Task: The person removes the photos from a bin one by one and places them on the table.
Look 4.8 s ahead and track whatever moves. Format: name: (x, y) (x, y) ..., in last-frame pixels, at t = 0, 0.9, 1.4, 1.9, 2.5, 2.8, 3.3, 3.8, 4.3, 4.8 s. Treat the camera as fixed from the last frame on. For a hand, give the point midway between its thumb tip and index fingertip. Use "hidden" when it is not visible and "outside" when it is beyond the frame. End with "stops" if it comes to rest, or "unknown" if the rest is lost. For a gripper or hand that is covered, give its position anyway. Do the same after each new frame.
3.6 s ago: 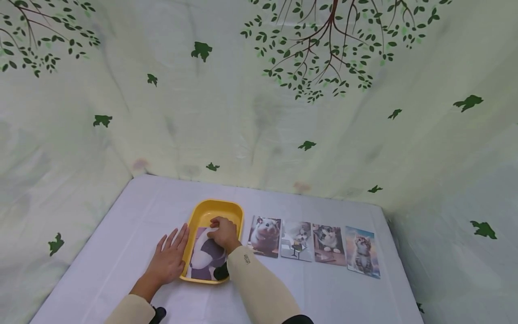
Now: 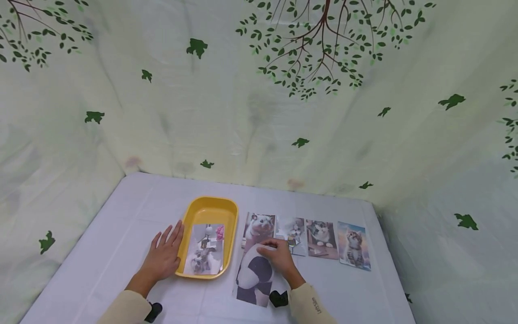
black and white panda photo: (256, 273) (251, 282) (237, 285) stops
right hand: (252, 247) (247, 251) (241, 245) (209, 227) (197, 226) (195, 225) (197, 226) (196, 225) (195, 223) (191, 228)

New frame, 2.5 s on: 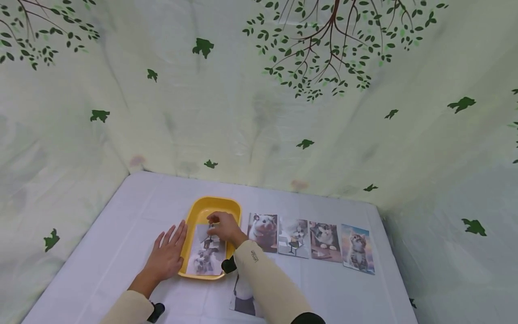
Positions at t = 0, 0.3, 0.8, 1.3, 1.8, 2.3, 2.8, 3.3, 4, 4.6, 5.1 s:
pale gray kitten photo: (207, 250) (207, 250) (207, 250) (205, 248) (205, 249) (204, 248) (202, 245) (212, 241) (276, 264) (295, 286) (292, 292)
right hand: (200, 226) (198, 225) (200, 226) (199, 225) (198, 224) (194, 228) (196, 223) (210, 213) (271, 231) (289, 256) (283, 261)

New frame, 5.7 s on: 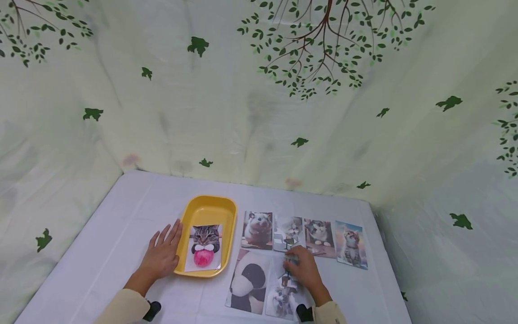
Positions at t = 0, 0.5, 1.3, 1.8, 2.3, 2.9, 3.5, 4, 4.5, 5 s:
photo of tabby cat with pink yarn ball: (205, 248) (205, 248) (205, 248) (205, 248) (201, 250) (201, 251) (199, 248) (200, 246) (210, 238) (259, 239)
right hand: (277, 258) (238, 230) (186, 228) (193, 225) (193, 227) (192, 224) (187, 226) (189, 225) (207, 215) (259, 215)

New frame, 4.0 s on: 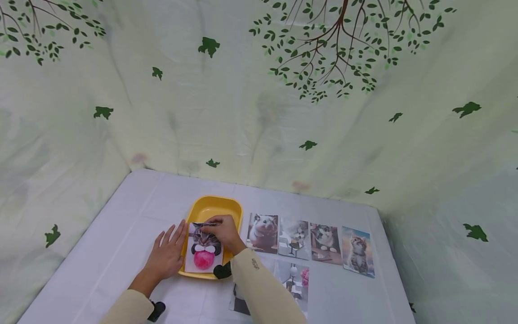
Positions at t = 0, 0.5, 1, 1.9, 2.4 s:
photo of tabby cat with pink yarn ball: (205, 248) (216, 240) (265, 242) (334, 289) (333, 293)
right hand: (195, 226) (213, 216) (265, 218) (325, 263) (319, 268)

